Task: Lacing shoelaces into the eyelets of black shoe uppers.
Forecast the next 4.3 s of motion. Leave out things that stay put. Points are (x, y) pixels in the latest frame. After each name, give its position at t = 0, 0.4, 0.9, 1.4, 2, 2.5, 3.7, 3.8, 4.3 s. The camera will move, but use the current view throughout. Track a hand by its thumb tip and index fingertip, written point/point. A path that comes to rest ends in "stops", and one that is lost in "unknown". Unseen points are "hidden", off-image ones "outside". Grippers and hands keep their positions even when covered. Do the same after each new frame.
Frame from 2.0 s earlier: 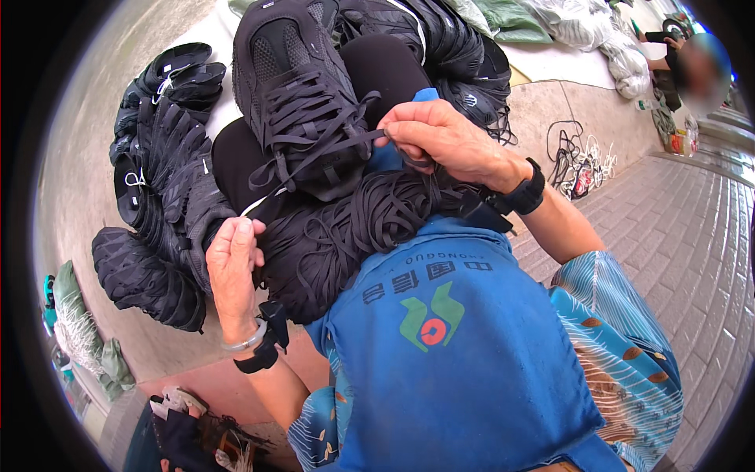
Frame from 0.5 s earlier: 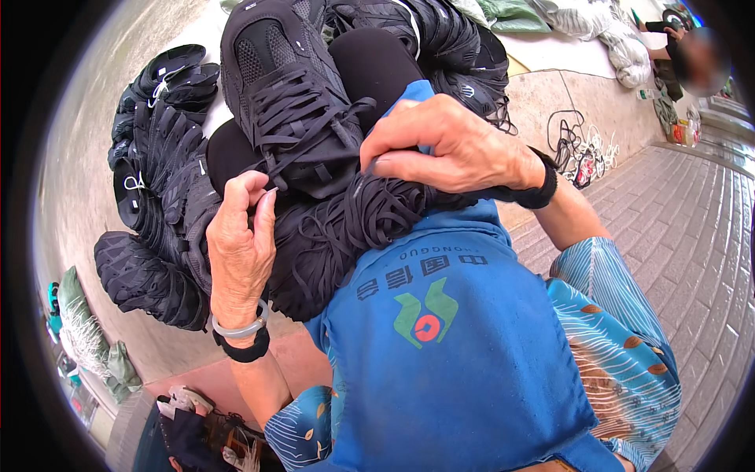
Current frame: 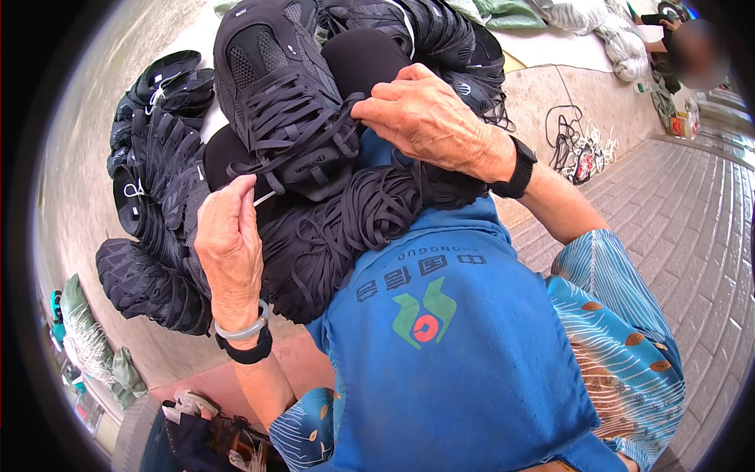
left hand: (250, 196)/(249, 181) (251, 195)/(249, 184) (256, 189)/(255, 179) (254, 182)/(246, 176) (254, 177)/(245, 173) (256, 179)/(245, 178) (262, 176)/(249, 174) (263, 175)/(250, 173) (272, 175)/(261, 176)
right hand: (372, 129)/(359, 118) (369, 128)/(358, 120) (367, 134)/(363, 128) (362, 131)/(375, 130) (348, 135)/(357, 132) (352, 135)/(358, 133) (364, 139)/(370, 126) (363, 142)/(370, 127) (352, 148)/(363, 140)

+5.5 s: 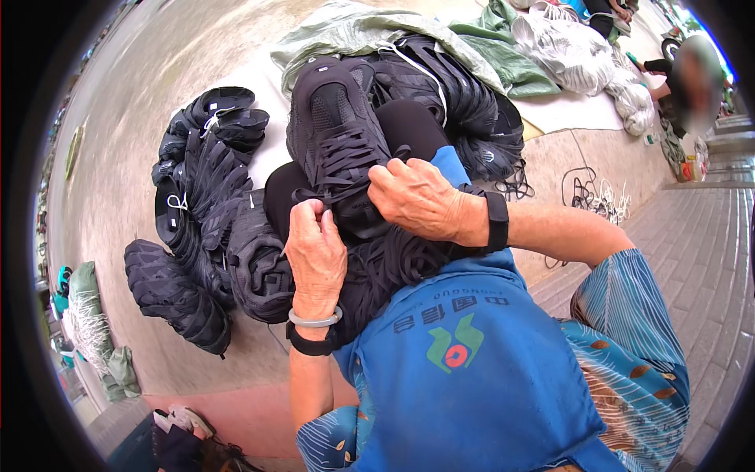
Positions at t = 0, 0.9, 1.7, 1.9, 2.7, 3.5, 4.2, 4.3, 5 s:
black shoelace: (346, 165) (350, 162) (341, 164) (347, 167) (350, 172) (343, 168) (347, 174) (344, 182) (344, 182)
left hand: (327, 209)/(318, 205) (325, 208)/(317, 200) (332, 208)/(300, 180) (330, 215)/(297, 193) (314, 213)/(313, 214) (310, 211)/(311, 209) (293, 212)/(293, 209) (290, 217)/(288, 215) (392, 244)/(379, 235)
right hand: (391, 205)/(388, 195) (342, 214)/(341, 199) (379, 168)/(384, 160) (377, 149)/(382, 133) (389, 142)/(389, 133) (379, 180)/(380, 175) (376, 156)/(381, 128) (370, 140)/(381, 108) (368, 131)/(358, 138)

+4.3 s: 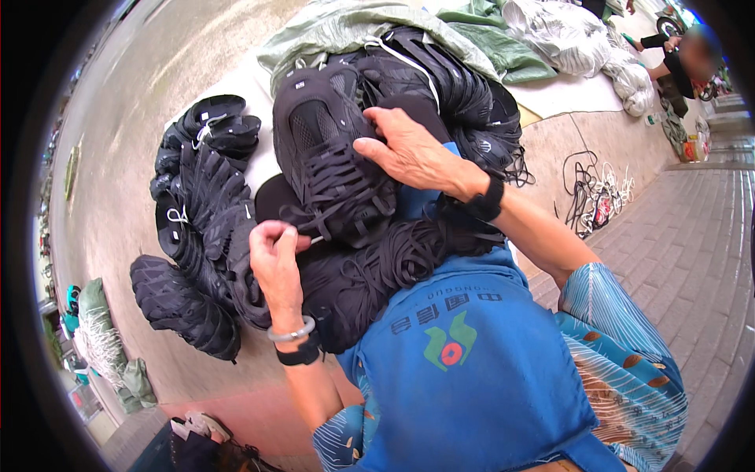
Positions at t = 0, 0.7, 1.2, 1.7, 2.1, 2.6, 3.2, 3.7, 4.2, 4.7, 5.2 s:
black shoe upper: (333, 156) (332, 159) (314, 177) (216, 252) (231, 251) stops
black shoe upper: hidden hidden hidden (314, 155) (330, 159) (329, 150) (304, 165) (326, 150) (327, 156) stops
left hand: (287, 228)/(285, 225) (390, 247)/(377, 238) (336, 253)/(344, 235) (201, 298)/(215, 306) (197, 297)/(195, 293) (328, 212)/(308, 147) (324, 235)/(296, 183) (332, 227)/(329, 167) (425, 251)/(416, 214) (438, 262)/(433, 221) (442, 259)/(437, 218)
right hand: (360, 146)/(369, 111) (357, 137)/(348, 145) (338, 117)/(314, 150) (324, 169)/(317, 181) (380, 195)/(379, 156) (375, 195)/(370, 135) (367, 191)/(350, 154) (391, 191)/(373, 152) (476, 213)/(469, 204) (473, 204)/(470, 198) (585, 76)/(584, 74)

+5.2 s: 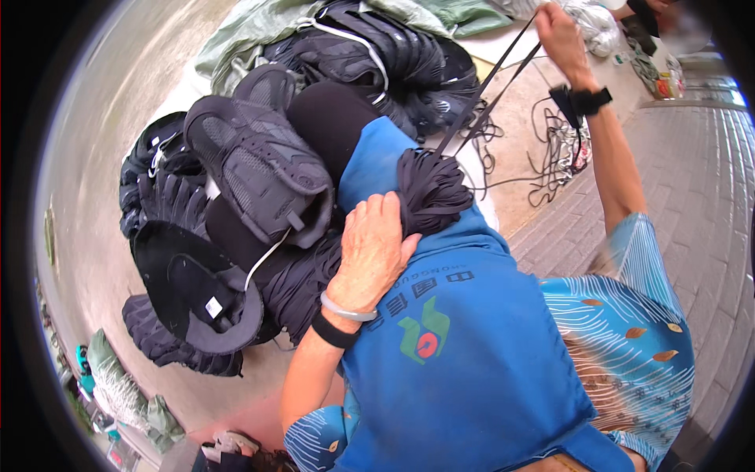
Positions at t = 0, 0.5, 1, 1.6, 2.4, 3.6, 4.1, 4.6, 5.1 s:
black shoelace: (495, 80) (514, 57) (300, 222) (306, 149) (441, 100) (294, 178) (264, 210) (266, 189) (285, 177)
left hand: (411, 238)/(397, 196) (408, 170)/(352, 96) (164, 167)/(222, 208) (96, 218)/(114, 241) (269, 177)/(293, 193) (284, 244)/(233, 202) (180, 310)/(160, 294) (257, 215)/(268, 204) (252, 228)/(216, 198)
right hand: (543, 18)/(542, 16) outside (356, 240)/(307, 183) (445, 106)/(439, 100) (560, 29)/(551, 36) (320, 173)/(318, 135) (239, 174)/(237, 169) (273, 172)/(269, 180) (298, 170)/(295, 168)

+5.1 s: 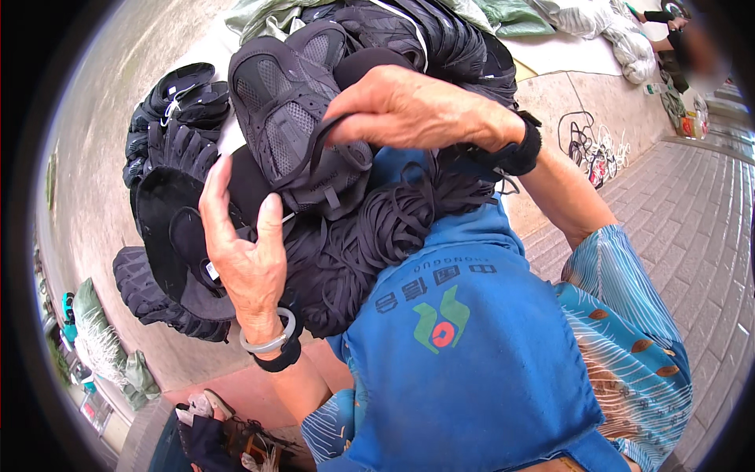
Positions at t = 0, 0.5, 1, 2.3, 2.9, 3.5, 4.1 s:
black shoe upper: (295, 127) (295, 127) (295, 127) (301, 139) (302, 136) (295, 131) (268, 106)
black shoelace: (319, 144) (281, 169) (315, 179) (278, 114) (281, 114) (280, 117) (251, 157)
left hand: (271, 196)/(235, 157) (285, 169)/(303, 166) (314, 192)/(337, 187) (272, 125)/(269, 133) (275, 126)/(267, 124) (281, 127)/(273, 121) (239, 164)/(243, 159)
right hand: (336, 139)/(331, 136) (324, 151)/(313, 157) (345, 136)/(320, 145) (305, 105)/(313, 100) (303, 104)/(309, 105) (306, 122)/(298, 110) (268, 172)/(274, 163)

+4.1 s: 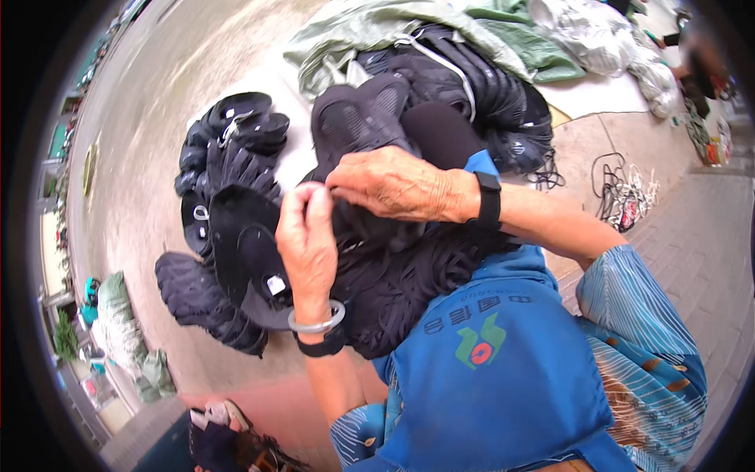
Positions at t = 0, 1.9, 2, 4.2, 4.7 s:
black shoe upper: (348, 147) (364, 165) (365, 169) (374, 165) (374, 165)
black shoelace: (330, 189) (271, 220) hidden (377, 147) (352, 158)
left hand: (319, 193)/(321, 190) (129, 430)/(108, 423) unknown
right hand: (346, 204)/(350, 197) (394, 180)/(402, 155) (396, 181)/(403, 156) (645, 71)/(640, 51) (392, 153)/(393, 142)

